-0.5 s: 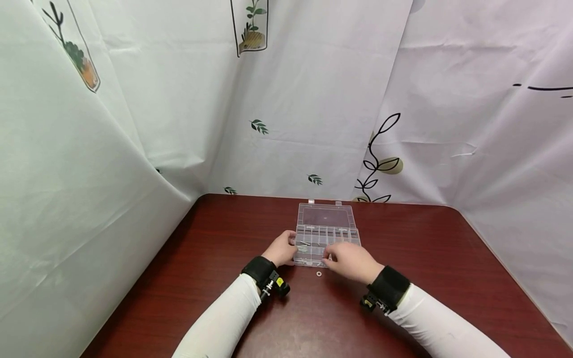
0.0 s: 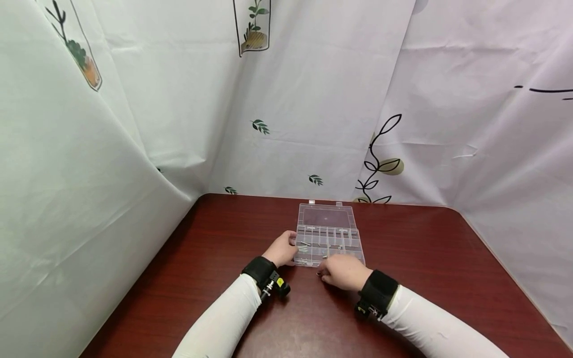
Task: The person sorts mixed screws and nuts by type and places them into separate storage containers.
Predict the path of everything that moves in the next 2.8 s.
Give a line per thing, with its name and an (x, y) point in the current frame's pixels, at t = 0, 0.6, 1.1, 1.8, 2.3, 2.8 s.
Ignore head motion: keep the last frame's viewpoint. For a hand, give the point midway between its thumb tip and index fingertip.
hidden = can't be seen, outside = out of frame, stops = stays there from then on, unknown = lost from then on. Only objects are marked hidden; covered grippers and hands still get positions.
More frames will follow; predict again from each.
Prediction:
small silver washer: (320, 273) hidden hidden (334, 252) (351, 244) hidden
right hand: (324, 281) (328, 284) (329, 280) (338, 257) (356, 248) (359, 251)

